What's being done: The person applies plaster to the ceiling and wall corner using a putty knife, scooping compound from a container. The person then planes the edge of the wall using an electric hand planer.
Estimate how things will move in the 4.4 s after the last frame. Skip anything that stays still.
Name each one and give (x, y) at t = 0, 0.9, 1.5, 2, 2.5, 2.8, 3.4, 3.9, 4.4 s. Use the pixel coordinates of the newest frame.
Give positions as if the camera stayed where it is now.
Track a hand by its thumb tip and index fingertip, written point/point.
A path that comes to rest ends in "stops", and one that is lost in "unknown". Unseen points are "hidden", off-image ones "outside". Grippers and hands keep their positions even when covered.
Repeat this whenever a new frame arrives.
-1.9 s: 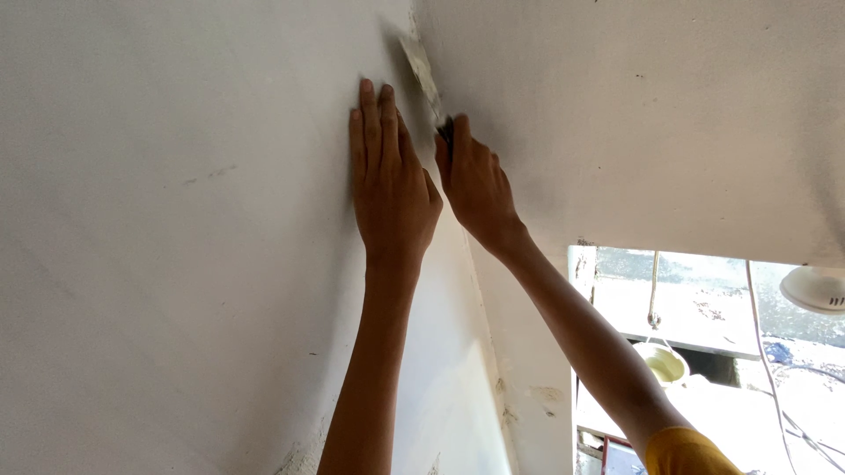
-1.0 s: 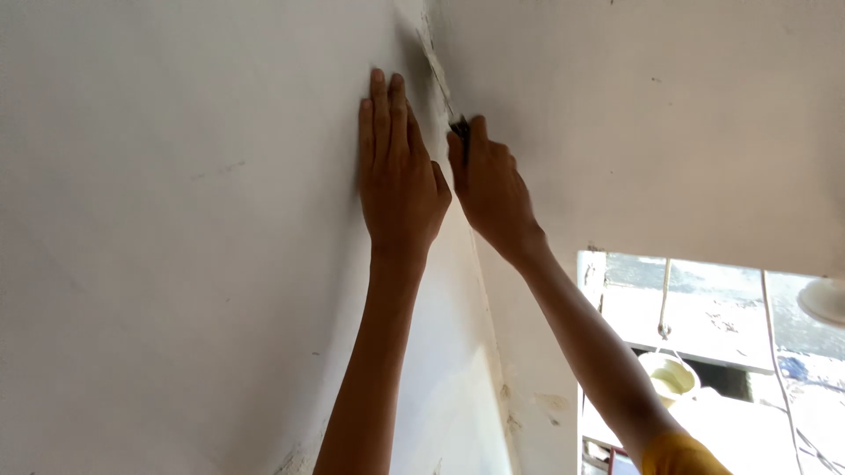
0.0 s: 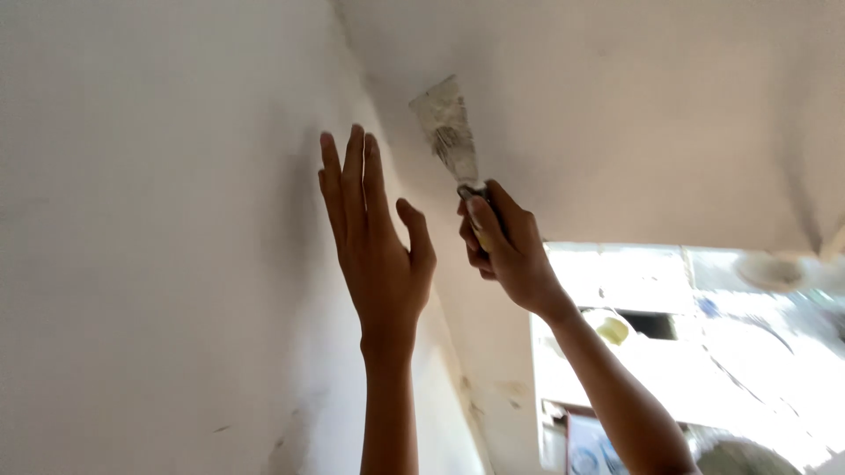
putty knife with black and yellow handle: (463, 169) (770, 454) outside outside outside outside outside outside outside
left hand: (396, 199)/(369, 133) (674, 415)/(681, 388) outside/(705, 462) outside/(701, 461) outside/(698, 463) outside/(698, 463) outside/(695, 464) outside/(696, 458) outside/(699, 451)
right hand: (474, 198)/(465, 219) outside outside outside outside outside outside outside outside

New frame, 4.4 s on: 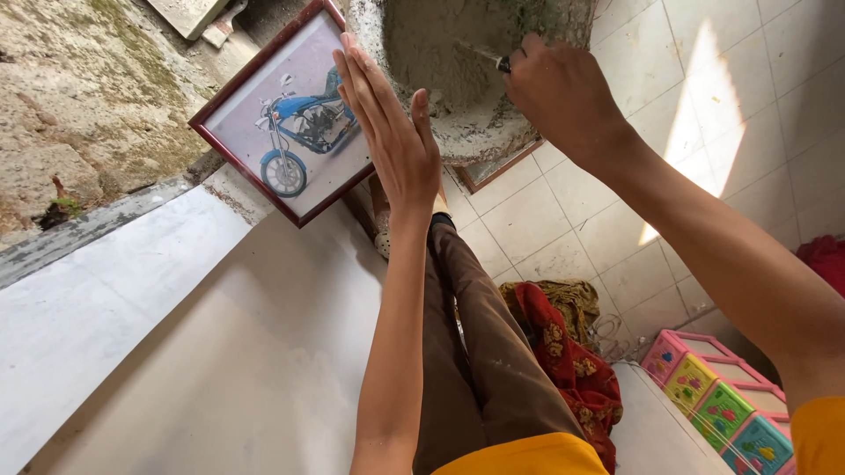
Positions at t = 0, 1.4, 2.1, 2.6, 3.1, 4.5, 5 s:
putty knife with black and yellow handle: (492, 59) (471, 66) (442, 41) (468, 66) hidden (472, 87) (515, 128)
left hand: (422, 94)/(361, 54) (414, 97)/(362, 62) (413, 103)/(363, 64) (415, 106)/(365, 67) (414, 102)/(365, 66) (413, 100)/(364, 63) (400, 161)/(358, 109)
right hand: (524, 79)/(538, 80) (488, 81)/(516, 70) (461, 67)/(475, 60) (490, 77)/(513, 64) unknown

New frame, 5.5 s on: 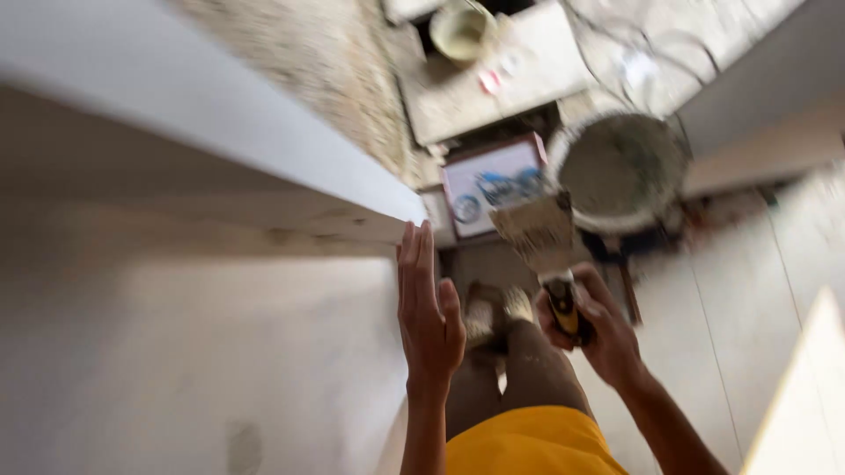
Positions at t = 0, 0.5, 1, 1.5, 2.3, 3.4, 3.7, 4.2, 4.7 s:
putty knife with black and yellow handle: (551, 261) (252, 308) outside hidden outside hidden hidden hidden hidden
left hand: (444, 277)/(427, 229) outside unknown
right hand: (581, 295)/(559, 287) (313, 355)/(279, 305) outside unknown

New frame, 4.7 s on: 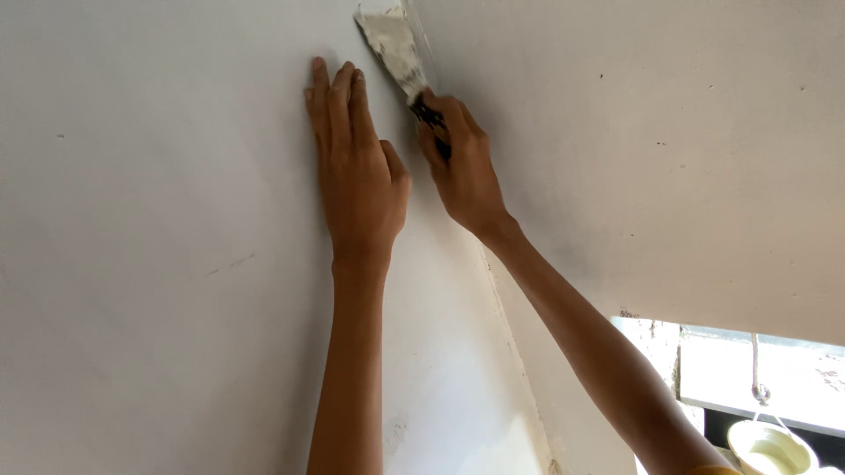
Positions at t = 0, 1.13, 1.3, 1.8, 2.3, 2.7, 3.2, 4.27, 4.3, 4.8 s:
putty knife with black and yellow handle: (411, 86) (412, 77) (403, 74) (412, 103) (441, 159) (456, 202) (466, 228) (480, 264) (484, 264) (492, 271)
left hand: (380, 137)/(356, 79) (382, 145)/(358, 83) (383, 144)/(358, 82) (385, 153)/(361, 91) (420, 229)/(398, 173) (426, 259)/(405, 202) (437, 276)/(413, 223) (458, 315)/(437, 262) (459, 316)/(439, 264) (469, 330)/(448, 283)
right hand: (422, 124)/(423, 96) (427, 127)/(429, 99) (417, 117)/(419, 90) (427, 140)/(428, 112) (453, 191)/(456, 174) (464, 238)/(468, 218) (474, 264)/(480, 250) (489, 291)/(491, 273) (492, 291)/(495, 274) (500, 299)/(503, 280)

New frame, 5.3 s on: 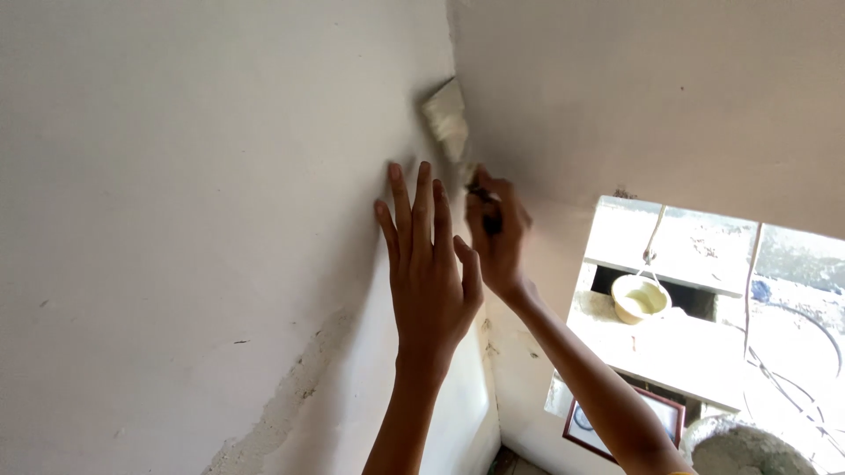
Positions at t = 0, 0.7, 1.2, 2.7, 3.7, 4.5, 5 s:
putty knife with black and yellow handle: (463, 165) (475, 227) (488, 261) (623, 456) outside outside outside
left hand: (452, 237)/(435, 181) (449, 286)/(446, 236) (464, 306)/(462, 261) (553, 470)/(555, 441) outside outside outside
right hand: (477, 199)/(481, 179) (488, 253)/(491, 241) (494, 285)/(499, 270) outside outside outside outside

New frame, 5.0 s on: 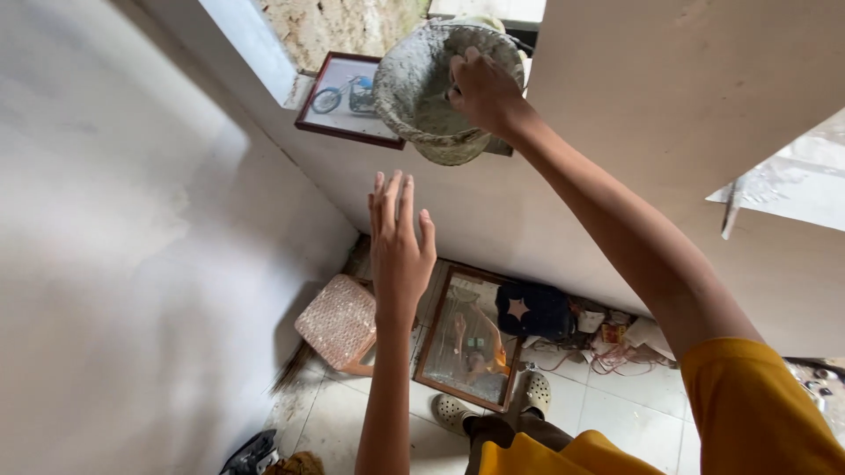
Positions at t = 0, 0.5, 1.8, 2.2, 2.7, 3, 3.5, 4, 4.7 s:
putty knife with black and yellow handle: (449, 92) (459, 127) (753, 171) hidden hidden hidden hidden hidden hidden
left hand: (422, 213)/(408, 180) (408, 255)/(393, 218) outside outside outside outside outside outside outside
right hand: (456, 99)/(463, 83) (455, 101)/(471, 109) outside outside outside outside outside outside outside

